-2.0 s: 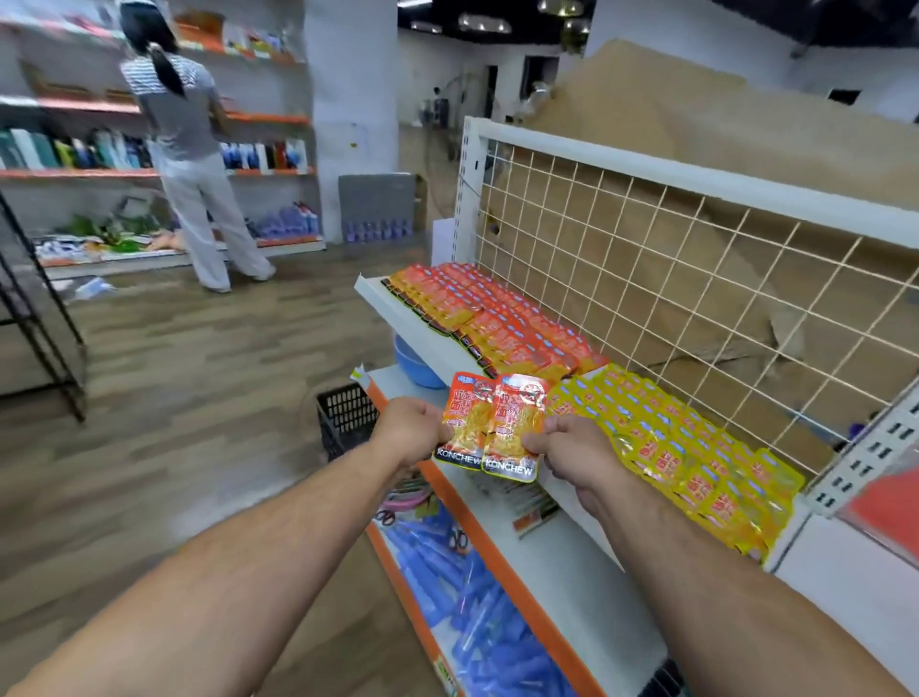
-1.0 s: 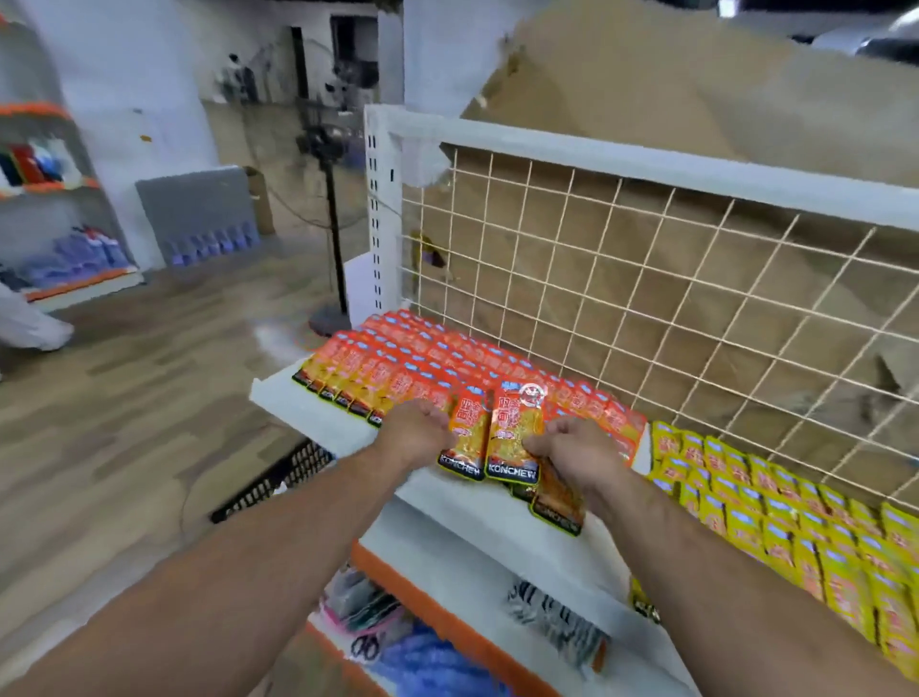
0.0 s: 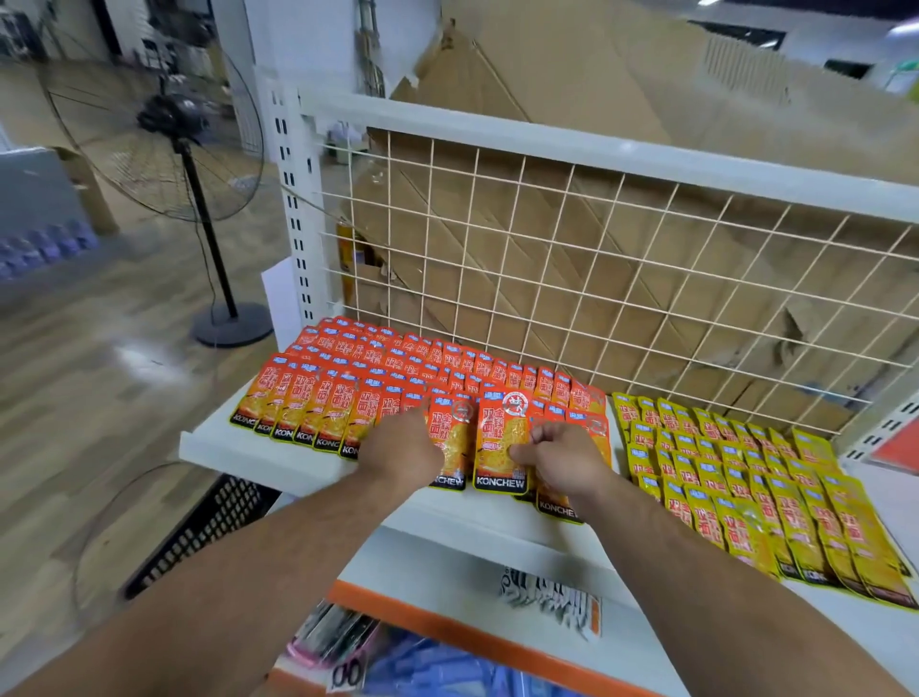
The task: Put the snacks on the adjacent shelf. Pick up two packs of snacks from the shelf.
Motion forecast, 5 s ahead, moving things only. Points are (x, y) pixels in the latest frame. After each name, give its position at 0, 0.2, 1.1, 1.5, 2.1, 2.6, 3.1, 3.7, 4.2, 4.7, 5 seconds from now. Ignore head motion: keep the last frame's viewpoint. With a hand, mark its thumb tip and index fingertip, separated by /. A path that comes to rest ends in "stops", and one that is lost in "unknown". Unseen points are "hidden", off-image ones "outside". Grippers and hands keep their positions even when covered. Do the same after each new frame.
red-orange Konchew snack pack: (449, 441) (451, 443) (448, 453) (448, 440) (443, 437) (432, 439) (431, 439) (431, 439) (431, 439) hidden hidden
red-orange Konchew snack pack: (501, 443) (501, 445) (491, 443) (494, 438) (489, 437) (466, 437) (460, 437) (513, 462) (513, 462) hidden hidden
left hand: (426, 446)/(420, 423) (431, 440)/(420, 424) (456, 452)/(425, 423) (431, 442)/(415, 449) (426, 438)/(410, 448) (424, 400)/(413, 360) (431, 424)/(426, 377) (512, 454)/(512, 410) (796, 573)/(765, 501) outside outside
right hand: (515, 456)/(539, 449) (513, 461)/(535, 453) (497, 455)/(517, 454) (506, 452)/(530, 445) (502, 453)/(524, 445) (481, 450)/(485, 455) (481, 434)/(494, 442) (528, 476)/(544, 421) (817, 604)/(834, 536) outside outside

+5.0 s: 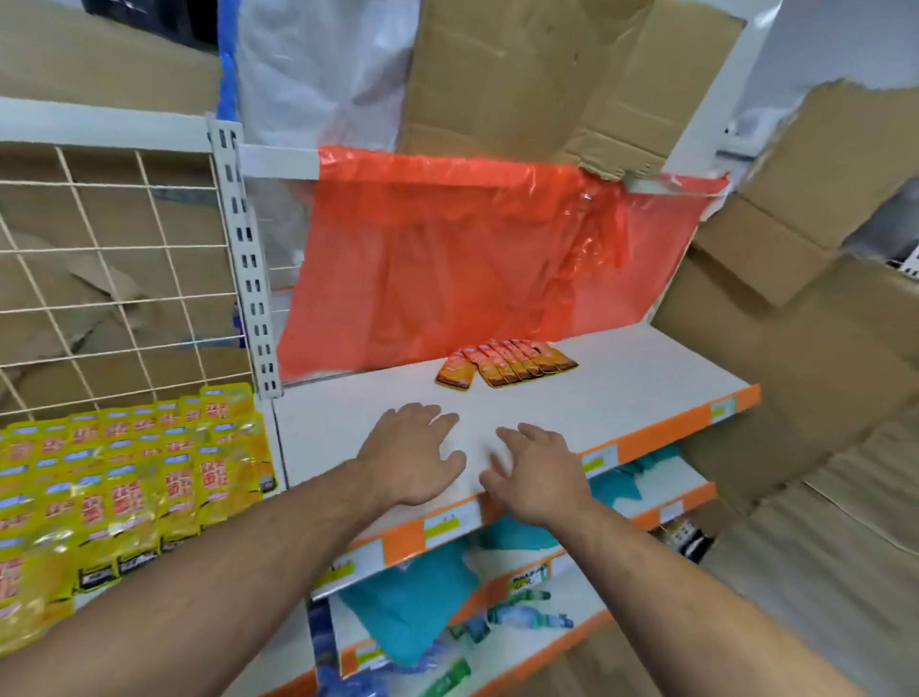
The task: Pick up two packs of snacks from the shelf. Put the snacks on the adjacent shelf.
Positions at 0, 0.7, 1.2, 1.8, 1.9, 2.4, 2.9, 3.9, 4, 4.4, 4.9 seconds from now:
red-orange Konchew snack pack: hidden (538, 352) (538, 352) (541, 355) (546, 355) (556, 353) (544, 369) (232, 625) (147, 647) outside outside
red-orange Konchew snack pack: (553, 356) (553, 356) (553, 356) (554, 359) (557, 359) (564, 356) (554, 372) (294, 571) (217, 583) outside outside
left hand: (465, 446)/(458, 406) (541, 367)/(532, 352) (563, 362)/(550, 376) (551, 370)/(536, 360) (547, 370)/(544, 359) (557, 367)/(560, 360) (547, 390)/(547, 380) (242, 670)/(237, 665) (148, 692)/(139, 685) outside outside
right hand: (485, 464)/(501, 421) (556, 381)/(561, 360) (569, 359)/(571, 365) (566, 365)/(563, 347) (570, 369)/(561, 343) (574, 358)/(584, 356) (566, 373)/(580, 368) (313, 562)/(334, 560) (228, 574)/(254, 559) outside/(13, 582) outside

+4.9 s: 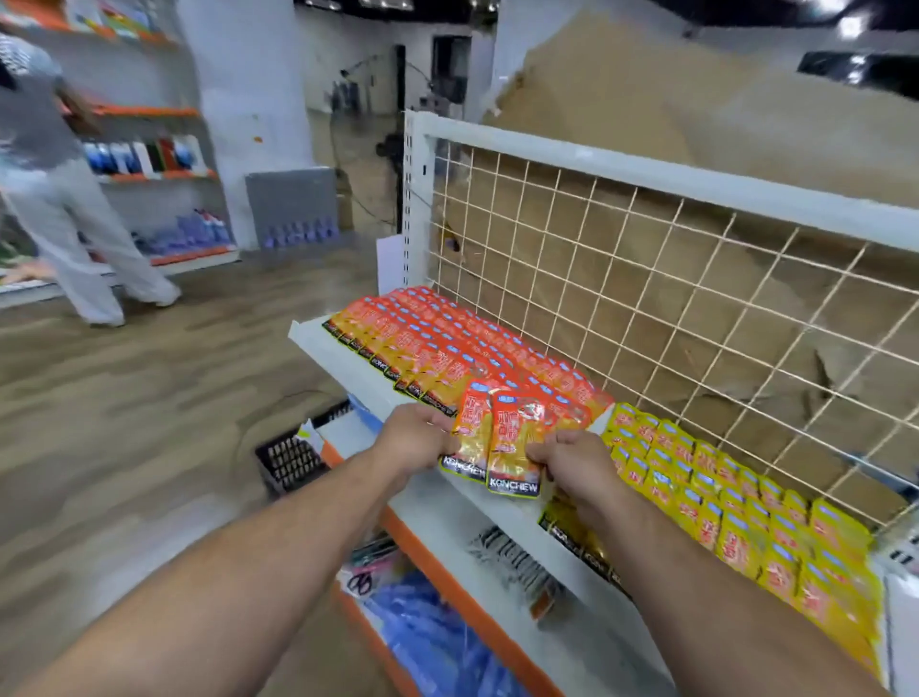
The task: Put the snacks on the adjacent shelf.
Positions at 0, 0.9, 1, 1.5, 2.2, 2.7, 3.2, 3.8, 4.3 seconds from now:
red-orange Konchew snack pack: (471, 431) (466, 392) (465, 393) (463, 386) (451, 378) stops
red-orange Konchew snack pack: (515, 444) (503, 387) (502, 390) (494, 385) (468, 389) (462, 387) (471, 391) (471, 391) (458, 403)
left hand: (457, 445)/(450, 435) (442, 390)/(440, 389) (441, 392)/(442, 387) (455, 372)/(449, 363) (451, 360)/(463, 340) (451, 369)/(463, 352) (464, 404)/(484, 391) (463, 411)/(486, 404) (467, 414)/(496, 379)
right hand: (525, 450)/(546, 461) (514, 398)/(535, 397) (513, 401)/(534, 398) (511, 403)/(524, 400) (495, 406)/(493, 417) (490, 396)/(501, 411) (478, 438)/(492, 445) (482, 422)/(496, 422) (495, 432)/(514, 411)

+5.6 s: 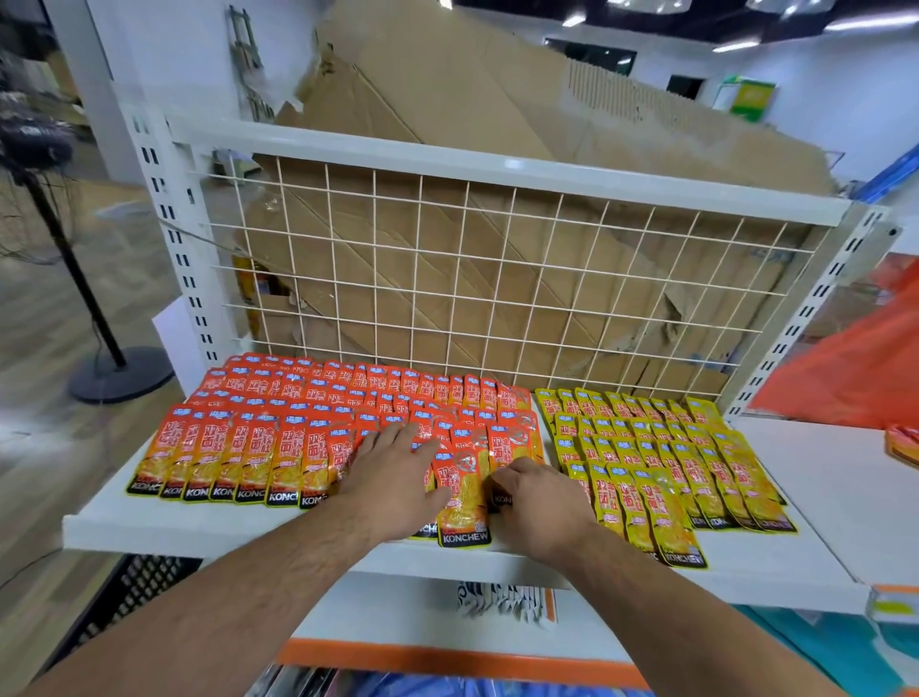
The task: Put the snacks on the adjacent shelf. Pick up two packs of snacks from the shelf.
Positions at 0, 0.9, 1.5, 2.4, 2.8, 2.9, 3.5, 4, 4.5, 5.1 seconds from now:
red-orange Konchew snack pack: hidden hidden outside outside outside outside outside outside outside (708, 595)
red-orange Konchew snack pack: hidden outside outside outside outside outside outside outside (904, 575) (658, 528)
left hand: (455, 482)/(440, 428) (775, 576)/(747, 509) outside outside outside outside outside outside outside (700, 640)/(720, 644)
right hand: (488, 508)/(490, 484) (811, 593)/(808, 542) outside outside outside outside outside outside outside (742, 560)/(770, 543)

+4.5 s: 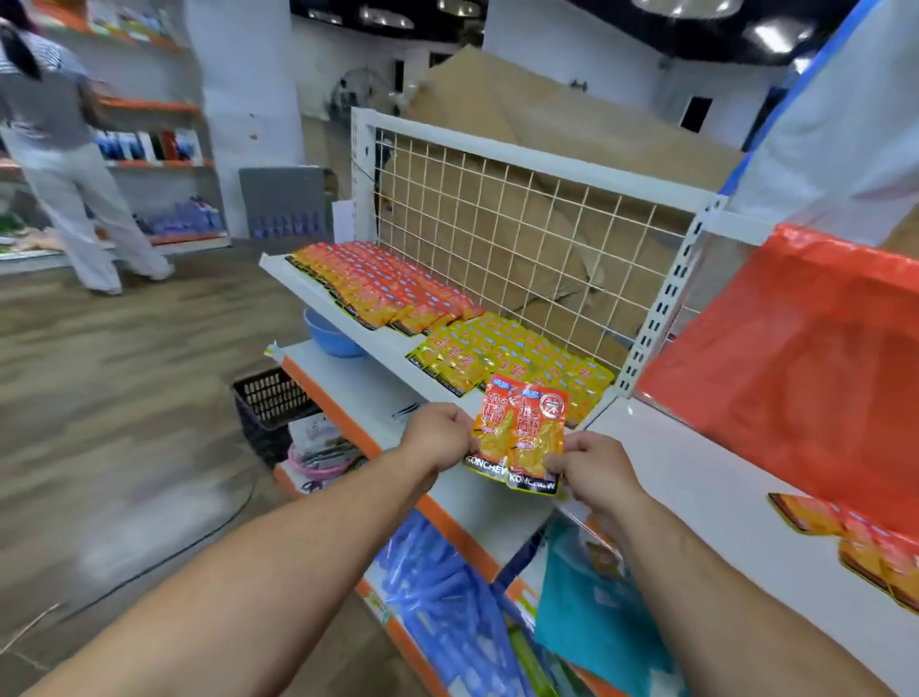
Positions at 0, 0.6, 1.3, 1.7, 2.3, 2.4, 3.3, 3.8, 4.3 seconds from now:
red-orange Konchew snack pack: (492, 428) (388, 342) (381, 307) (377, 301) (377, 301) (371, 299) (367, 292) stops
red-orange Konchew snack pack: (537, 438) (435, 357) (426, 318) (424, 324) (422, 337) (419, 337) (414, 341) (398, 327) (398, 327)
left hand: (464, 444)/(464, 434) (370, 357)/(365, 346) (368, 312)/(365, 306) (366, 307)/(356, 300) (372, 301)/(370, 294) (375, 288)/(376, 281) (373, 293)/(387, 284) (404, 313)/(425, 300) (487, 384)/(514, 367)
right hand: (546, 465)/(562, 459) (437, 364)/(452, 358) (419, 318)/(429, 307) (405, 319)/(410, 315) (398, 327)/(402, 322) (396, 327)/(396, 325) (395, 315)/(397, 318) (409, 328)/(442, 315) (496, 402)/(537, 390)

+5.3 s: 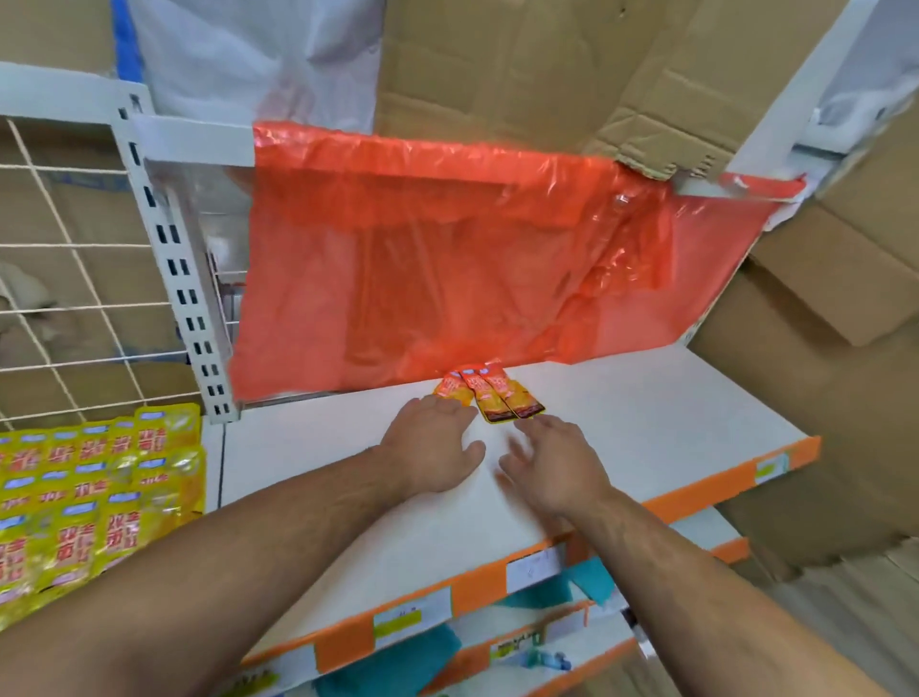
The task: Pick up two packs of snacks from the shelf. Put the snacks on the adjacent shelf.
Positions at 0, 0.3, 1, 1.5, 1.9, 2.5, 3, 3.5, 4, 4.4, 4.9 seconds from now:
red-orange Konchew snack pack: (487, 397) (487, 397) (493, 409) (489, 420) (493, 419) (402, 472) outside hidden hidden hidden hidden
red-orange Konchew snack pack: (513, 392) (513, 392) (518, 412) (526, 412) (524, 412) (454, 451) outside outside hidden hidden hidden
left hand: (480, 441)/(470, 410) (491, 419)/(492, 404) (515, 419)/(509, 432) (499, 426)/(479, 421) (489, 415)/(492, 419) (413, 495)/(411, 493) outside unknown
right hand: (503, 456)/(517, 422) (518, 420)/(521, 406) (521, 397)/(534, 401) (526, 421)/(534, 403) (534, 412)/(540, 409) (466, 452)/(484, 437) outside outside unknown

